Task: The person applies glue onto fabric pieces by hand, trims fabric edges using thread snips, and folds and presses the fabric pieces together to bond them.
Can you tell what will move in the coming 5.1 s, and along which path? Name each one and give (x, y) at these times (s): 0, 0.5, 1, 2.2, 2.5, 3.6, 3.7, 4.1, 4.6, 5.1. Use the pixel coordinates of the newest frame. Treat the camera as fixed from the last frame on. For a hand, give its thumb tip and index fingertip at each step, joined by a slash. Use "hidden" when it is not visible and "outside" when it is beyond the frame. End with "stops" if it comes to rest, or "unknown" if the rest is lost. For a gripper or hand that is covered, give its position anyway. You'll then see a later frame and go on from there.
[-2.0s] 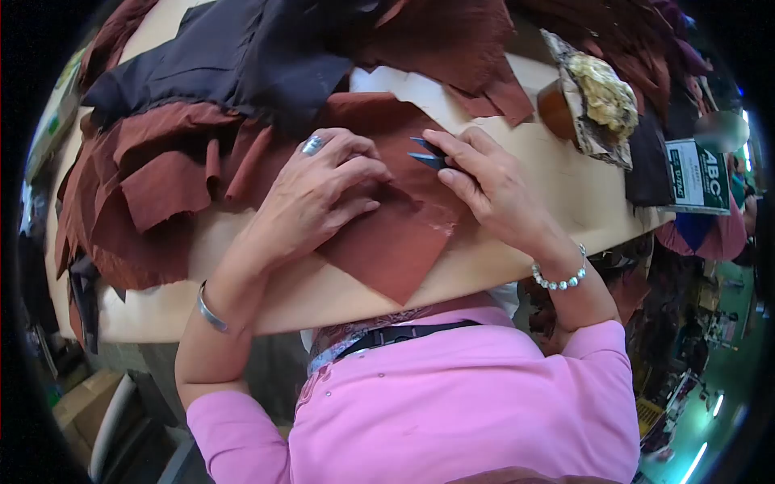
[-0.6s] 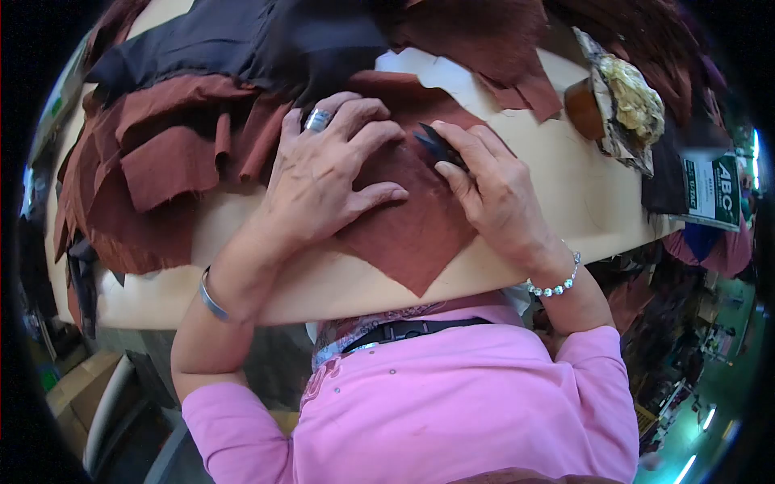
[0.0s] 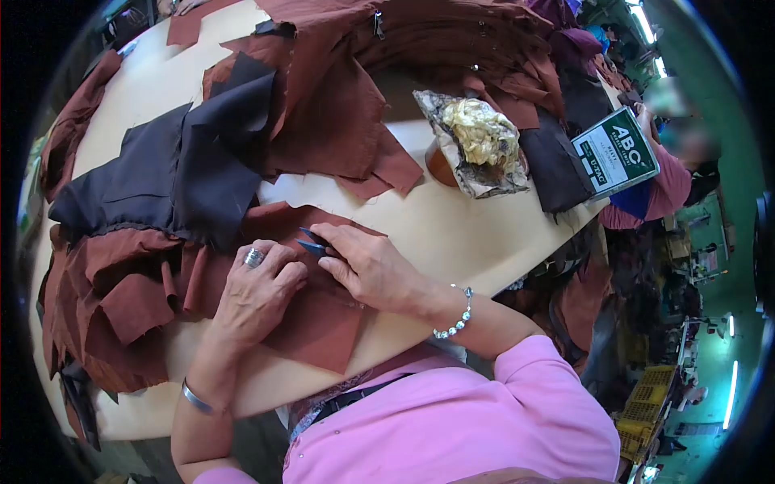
rust-brown fabric piece with dark lining: (188, 248) (175, 246) (178, 249) (182, 276) (181, 273) (185, 283) (183, 282) (186, 278) stops
black thread snips: (325, 247) (324, 248) (325, 246) (308, 267) (301, 268) (304, 263) (309, 263) (308, 265) (289, 266) (285, 253)
left hand: (295, 283)/(298, 272) (284, 281)/(286, 271) (271, 283)/(277, 274) (270, 290)/(272, 270) (268, 287)/(250, 248) (276, 295)/(265, 260) (266, 278)/(259, 248) (263, 297)/(235, 226) unknown
right hand: (324, 262)/(316, 228) (325, 262)/(318, 230) (327, 262)/(321, 232) (321, 273)/(300, 252) (312, 276)/(292, 253) (313, 278)/(297, 248) (317, 279)/(300, 249) (319, 274)/(301, 251) (294, 279)/(276, 253) (297, 266)/(277, 239)

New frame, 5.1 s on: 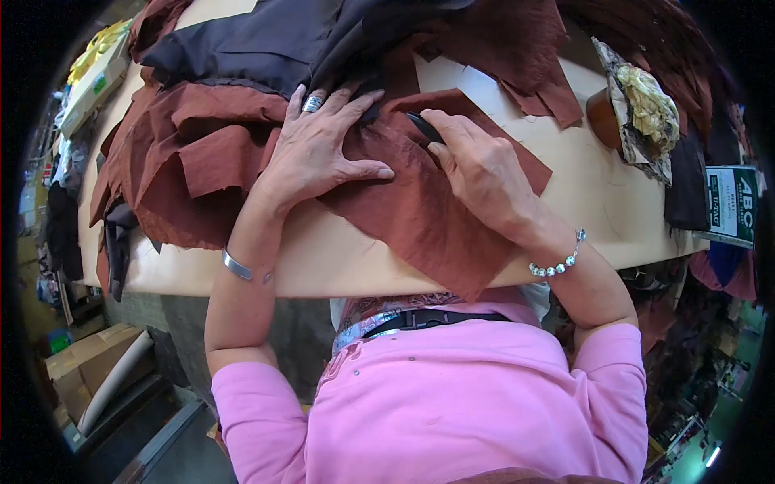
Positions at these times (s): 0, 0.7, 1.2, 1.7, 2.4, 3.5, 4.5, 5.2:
rust-brown fabric piece with dark lining: (300, 125) (318, 134) (333, 132) (306, 116) (296, 117) (303, 130) (304, 132) (296, 130)
black thread snips: (430, 131) (478, 142) (485, 134) (486, 133) (478, 131) (460, 152) (407, 155) (402, 146)
left hand: (383, 173)/(376, 89) (294, 75)/(282, 67) (412, 194)/(442, 181) (419, 180)/(423, 173) (406, 172)/(412, 165) (393, 169)/(386, 150) (394, 174)/(378, 111) (383, 160)/(368, 100)
right hand: (438, 150)/(427, 113) (470, 153)/(468, 114) (474, 147)/(473, 108) (477, 148)/(474, 104) (473, 149)/(470, 107) (452, 169)/(441, 126) (431, 168)/(410, 137) (425, 166)/(408, 131)

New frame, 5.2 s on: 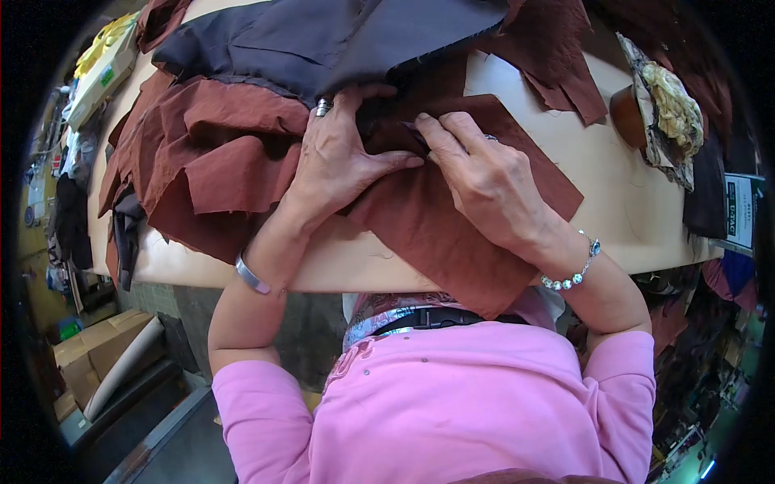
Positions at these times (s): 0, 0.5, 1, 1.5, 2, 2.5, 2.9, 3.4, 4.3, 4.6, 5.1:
rust-brown fabric piece with dark lining: (309, 119) (308, 118) (308, 118) (306, 120) (306, 122) (306, 122) (303, 123) (303, 125) (302, 137) (303, 138) (310, 139)
black thread snips: (421, 137) (421, 136) (429, 143) (418, 160) (410, 146) (408, 147) (404, 148) (405, 150) (407, 178) (415, 175) (418, 176)
left hand: (401, 151)/(385, 87) (396, 153)/(386, 91) (391, 167)/(371, 116) (394, 172)/(373, 122) (387, 172)/(380, 119) (400, 172)/(380, 118) (400, 174)/(379, 119) (403, 172)/(378, 124) (372, 186)/(394, 119) (371, 195)/(375, 83) (374, 187)/(374, 112)
right hand: (445, 159)/(428, 121) (444, 156)/(426, 115) (456, 166)/(434, 120) (445, 173)/(420, 137) (431, 163)/(411, 122) (450, 170)/(409, 128) (446, 170)/(408, 133) (448, 176)/(411, 137) (446, 196)/(411, 167) (449, 190)/(419, 153) (449, 187)/(420, 160)

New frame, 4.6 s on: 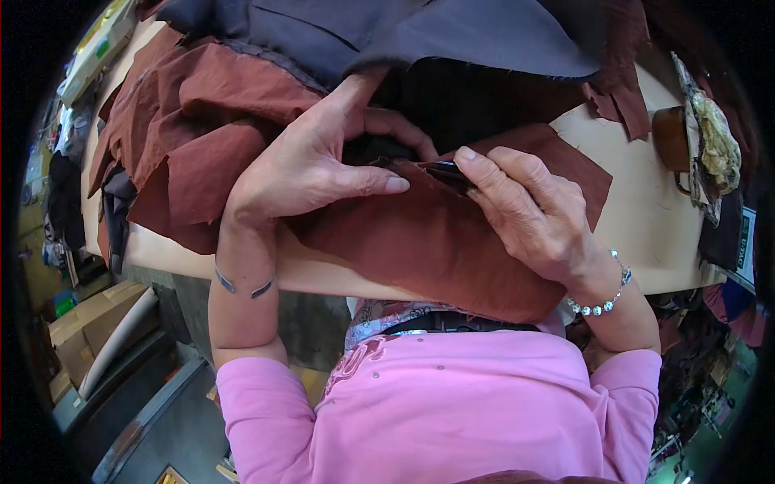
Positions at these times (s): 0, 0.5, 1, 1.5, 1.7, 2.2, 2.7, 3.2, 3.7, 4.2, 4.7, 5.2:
rust-brown fabric piece with dark lining: (321, 119) (328, 119) (326, 123) (328, 124) (327, 124) (325, 121) (340, 123) (349, 117) (353, 145) (330, 118) (411, 153) (438, 128)
black thread snips: (455, 175) (457, 175) (458, 176) (448, 167) (448, 167) (492, 154) (578, 185) (574, 189) (555, 207) (560, 194) (617, 167) (644, 185)
left hand: (401, 195)/(415, 59) (406, 186)/(409, 93) (403, 187)/(412, 100) (405, 181)/(411, 82) (405, 181)/(414, 86) (404, 185)/(421, 117) (340, 98)/(309, 96) (330, 67)/(341, 37) (385, 37)/outside outside (508, 344)/(603, 305) (487, 205)/(545, 164)
right hand: (491, 196)/(466, 152) (488, 192)/(465, 160) (492, 191)/(469, 156) (480, 184)/(457, 149) (481, 192)/(455, 148) (503, 177)/(490, 129) (563, 198)/(570, 152) (561, 199)/(565, 157) (561, 214)/(557, 181) (565, 208)/(560, 169) (634, 186)/(622, 139) (534, 114)/(539, 43)

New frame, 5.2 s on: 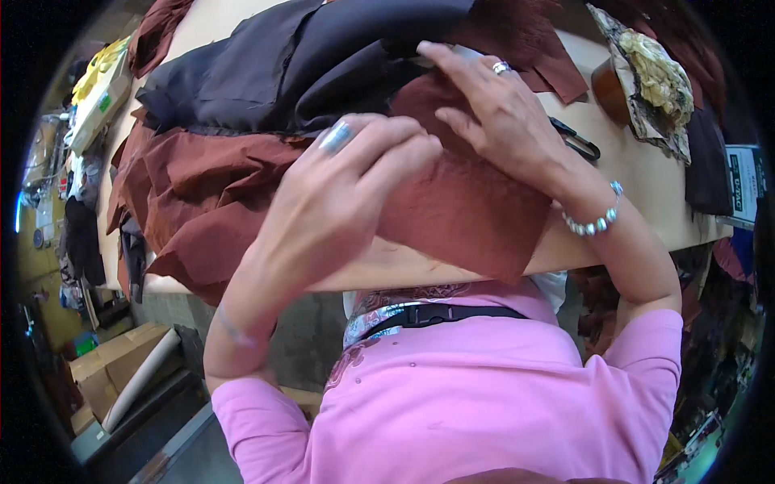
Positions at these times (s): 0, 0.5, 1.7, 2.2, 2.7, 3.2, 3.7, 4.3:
rust-brown fabric piece with dark lining: (321, 139) (316, 136) (319, 134) (322, 134) (296, 131) (300, 141) (310, 135) (314, 132)
left hand: (389, 187)/(431, 142) (367, 149)/(386, 135) (345, 161)/(358, 140) (328, 165)/(336, 132) (431, 197)/(461, 177) (440, 206)/(465, 187) (435, 223)/(465, 200) (443, 264)/(480, 212)
right hand: (449, 106)/(426, 46) (449, 91)/(422, 40) (451, 87)/(410, 47) (448, 95)/(413, 48) (454, 106)/(424, 53) (483, 141)/(447, 84) (485, 143)/(458, 85) (488, 142)/(461, 85)

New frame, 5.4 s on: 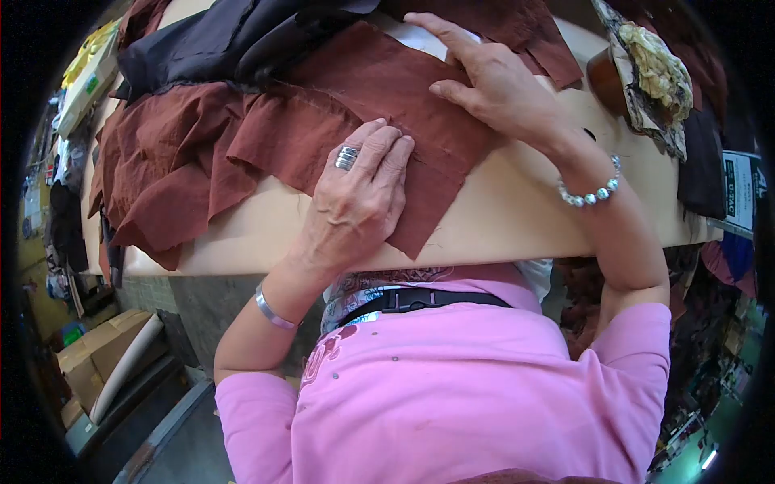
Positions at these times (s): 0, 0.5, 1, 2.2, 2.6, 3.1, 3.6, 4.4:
left hand: (393, 180)/(406, 139) (383, 183)/(413, 142) (375, 171)/(397, 130) (349, 162)/(376, 125) (352, 165)/(382, 126) (329, 149)/(342, 115) (332, 160)/(358, 116) (306, 144)/(334, 98)
right hand: (450, 82)/(412, 26) (433, 103)/(404, 22) (450, 146)/(401, 40) (398, 71)/(360, 4) (428, 141)/(372, 42) (387, 51)/outside (386, 50)/outside (376, 39)/outside

